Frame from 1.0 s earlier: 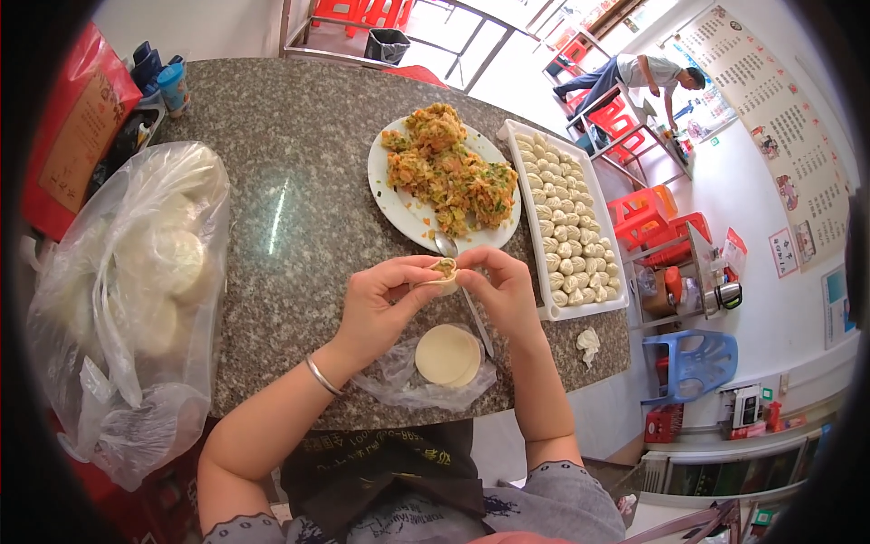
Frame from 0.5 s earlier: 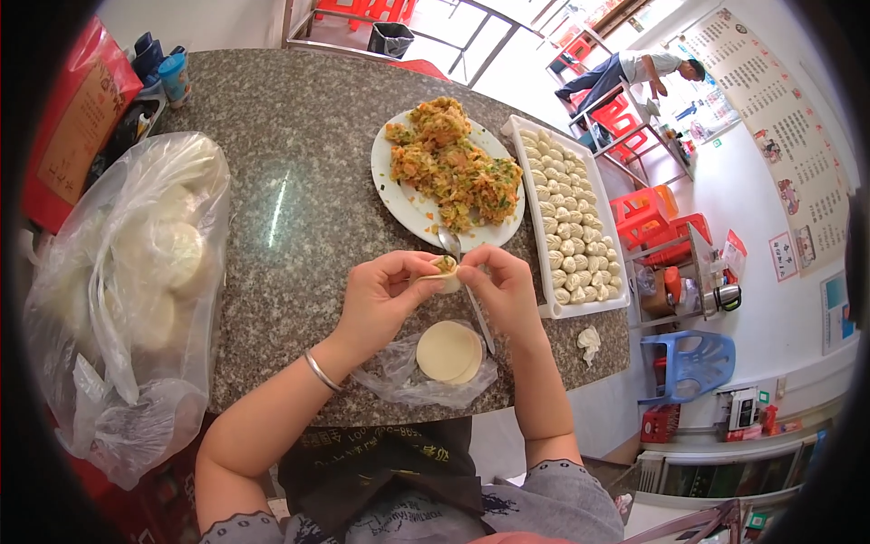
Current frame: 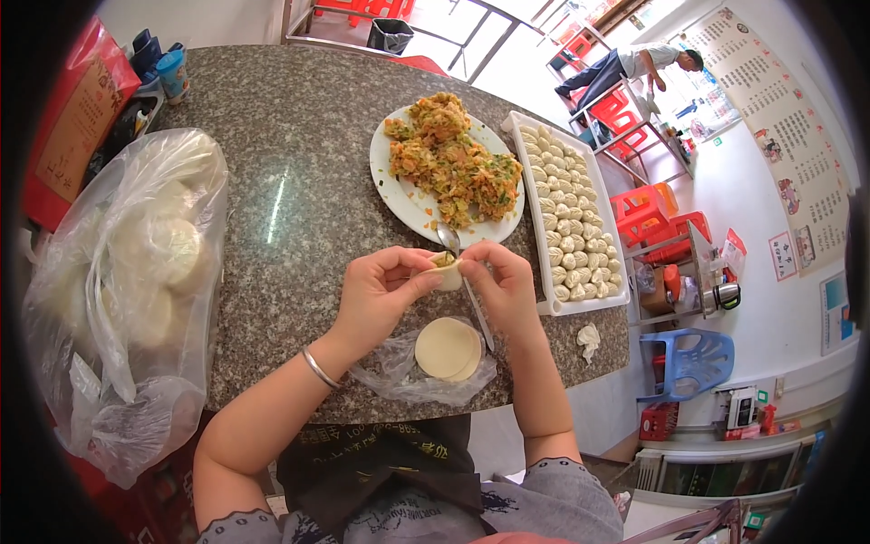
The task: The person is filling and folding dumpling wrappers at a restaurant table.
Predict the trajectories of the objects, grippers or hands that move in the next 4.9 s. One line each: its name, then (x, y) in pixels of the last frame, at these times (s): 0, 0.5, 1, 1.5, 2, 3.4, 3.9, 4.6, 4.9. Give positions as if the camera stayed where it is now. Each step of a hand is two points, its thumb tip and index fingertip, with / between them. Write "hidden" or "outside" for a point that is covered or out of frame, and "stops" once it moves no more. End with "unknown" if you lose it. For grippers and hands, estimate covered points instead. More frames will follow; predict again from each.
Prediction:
right hand: (463, 264)/(465, 261) (457, 269)/(460, 266) (453, 271)/(457, 268) (451, 272)/(455, 268) (450, 270)/(454, 267) (446, 270)/(450, 269) (444, 271)/(450, 269) (467, 258)/(462, 254) (465, 267)/(462, 251)

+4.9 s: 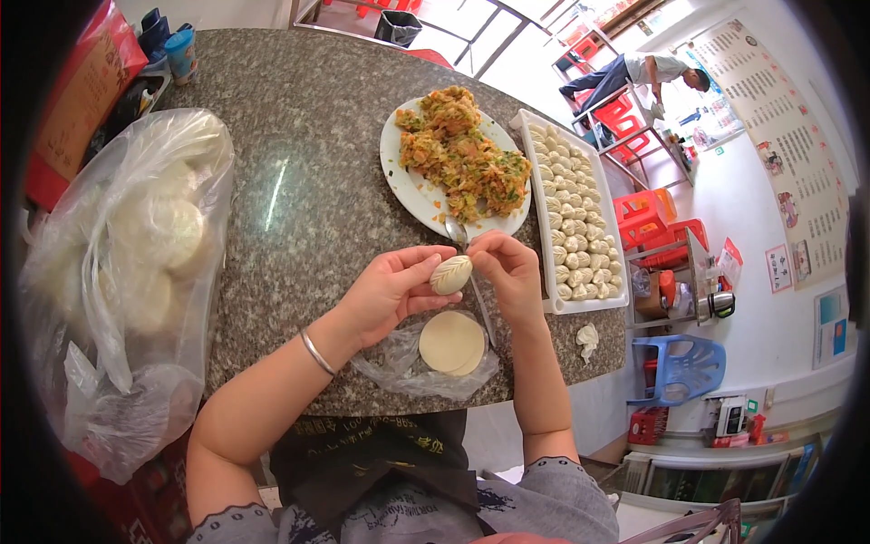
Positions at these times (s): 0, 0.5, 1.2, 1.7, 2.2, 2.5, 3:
pleated dumpling: (451, 275) (582, 220) (610, 230) hidden hidden hidden hidden
round dumpling wrapper: (450, 341) (450, 341) (450, 341) (450, 341) (453, 353) (450, 306) (428, 274)
metal spoon: (476, 284) (476, 284) (476, 284) (476, 284) (476, 284) (476, 284) (487, 253)
left hand: (436, 257)/(455, 257) (450, 318)/(450, 299) (448, 330)/(454, 323) (456, 345)/(454, 334) (451, 342)/(456, 331) (447, 281)/(444, 278) (421, 254)/(426, 251)
right hand: (472, 262)/(469, 246) (567, 232)/(577, 209) (612, 221)/(614, 228) (600, 215)/(606, 214) (485, 336)/(472, 312) (484, 347)/(471, 325) (500, 288)/(497, 261)

